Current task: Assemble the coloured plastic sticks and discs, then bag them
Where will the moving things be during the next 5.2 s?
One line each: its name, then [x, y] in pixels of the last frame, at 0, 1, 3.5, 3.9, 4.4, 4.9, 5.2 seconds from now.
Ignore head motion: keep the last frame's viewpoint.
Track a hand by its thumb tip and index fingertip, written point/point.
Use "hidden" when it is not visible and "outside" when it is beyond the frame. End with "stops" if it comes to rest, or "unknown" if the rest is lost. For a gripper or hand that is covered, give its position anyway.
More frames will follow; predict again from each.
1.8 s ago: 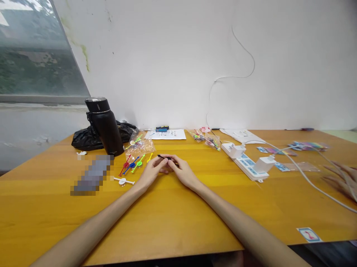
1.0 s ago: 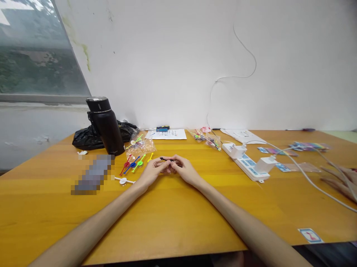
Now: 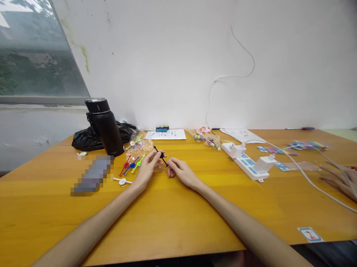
black plastic stick with disc: [161, 155] [173, 148] [133, 178] stops
left hand: [162, 153]/[165, 153] [170, 168]/[173, 168] [172, 175]/[176, 176] [173, 174]/[177, 177] stops
right hand: [169, 161]/[169, 170] [172, 159]/[171, 160] [157, 159]/[151, 160] [199, 160]/[197, 161] [198, 163]/[197, 162] stops

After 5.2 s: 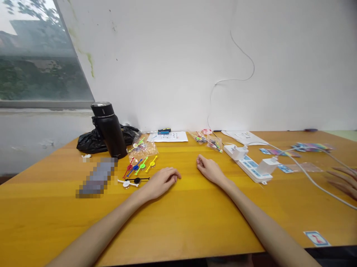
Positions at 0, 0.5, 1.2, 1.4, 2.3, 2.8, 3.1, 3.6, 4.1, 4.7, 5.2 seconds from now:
clear plastic bag: [143, 151] [143, 151] [143, 151] [143, 149] [162, 144] [175, 153] [176, 154] [177, 156] [177, 155] [180, 158] [180, 158]
left hand: [175, 177]/[180, 180] [174, 177]/[180, 179] [154, 159]/[153, 150] [152, 160]/[151, 153] [162, 158]/[168, 145] [170, 170]/[181, 158] [171, 171]/[182, 158] [169, 159]/[169, 147] [169, 159]/[170, 149] [171, 164]/[171, 146] [169, 163]/[168, 145]
right hand: [199, 165]/[198, 164] [199, 165]/[198, 164] [199, 165]/[198, 165] [199, 165]/[199, 165] [192, 162]/[190, 159] [190, 158]/[187, 157] [187, 160]/[189, 163] [193, 156]/[194, 160] [190, 158]/[185, 160] [189, 166]/[187, 157] [192, 164]/[189, 153]

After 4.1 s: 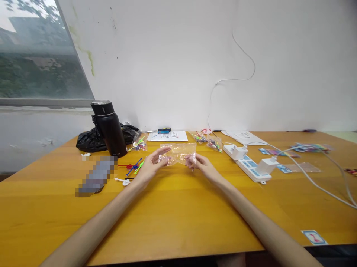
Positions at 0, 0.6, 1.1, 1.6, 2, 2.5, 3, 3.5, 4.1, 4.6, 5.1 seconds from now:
clear plastic bag: [178, 154] [180, 157] [180, 157] [179, 160] [178, 170] [173, 176] [167, 179] [170, 190] [179, 170] stops
left hand: [169, 159]/[170, 148] [171, 163]/[171, 146] [169, 162]/[169, 145] [167, 159]/[165, 143] [180, 187]/[183, 155] [182, 183]/[181, 156] [174, 169]/[188, 160] [177, 171]/[196, 178] [164, 153]/[167, 147] [186, 188]/[181, 155] [183, 182]/[178, 153]
right hand: [191, 158]/[186, 159] [189, 166]/[188, 157] [192, 163]/[190, 153] [191, 169]/[188, 151] [185, 180]/[181, 160] [192, 163]/[182, 165] [196, 161]/[185, 160] [189, 171]/[183, 167] [194, 158]/[191, 155] [190, 162]/[185, 166] [188, 168]/[182, 159]

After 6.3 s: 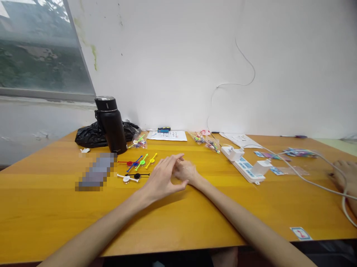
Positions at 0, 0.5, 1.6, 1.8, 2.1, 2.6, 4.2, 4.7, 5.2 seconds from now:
black plastic stick with disc: [137, 176] [137, 176] [137, 176] [137, 176] [137, 176] [142, 168] [166, 164] stops
clear plastic bag: [177, 174] [172, 165] [170, 163] [173, 165] [178, 178] [177, 182] [171, 165] stops
white plastic stick with disc: [127, 178] [127, 178] [127, 178] [127, 178] [127, 178] [127, 178] [127, 178] [135, 165] [143, 152]
left hand: [186, 181]/[186, 156] [180, 170]/[178, 150] [177, 163]/[173, 149] [179, 166]/[176, 151] [182, 185]/[183, 165] [181, 186]/[181, 168] [177, 167]/[172, 151] unknown

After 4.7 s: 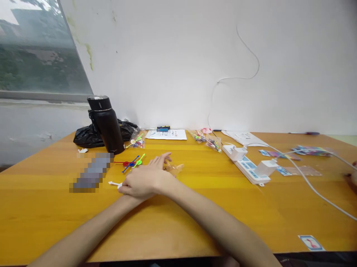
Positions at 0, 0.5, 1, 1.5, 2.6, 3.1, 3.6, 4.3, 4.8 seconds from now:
white plastic stick with disc: [128, 167] [132, 153] [173, 145] [159, 167] hidden [159, 168] hidden hidden hidden
green plastic stick with disc: [139, 162] [139, 162] [139, 162] [139, 162] hidden [160, 138] [161, 156] [156, 165] [167, 157]

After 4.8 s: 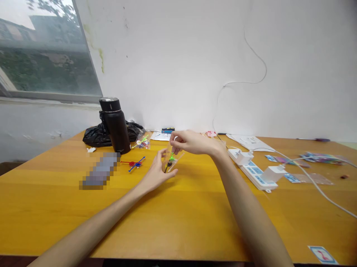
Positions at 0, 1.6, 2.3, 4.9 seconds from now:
black plastic stick with disc: [170, 164] [169, 168] [165, 176] hidden
green plastic stick with disc: [172, 159] [172, 161] [166, 170] [174, 171]
left hand: [177, 169]/[170, 151] [178, 168]/[175, 155] [179, 168]/[175, 154] [178, 177]/[174, 161]
right hand: [172, 146]/[173, 148] [177, 152]/[178, 157] [167, 158]/[164, 166] [136, 170]/[133, 171]

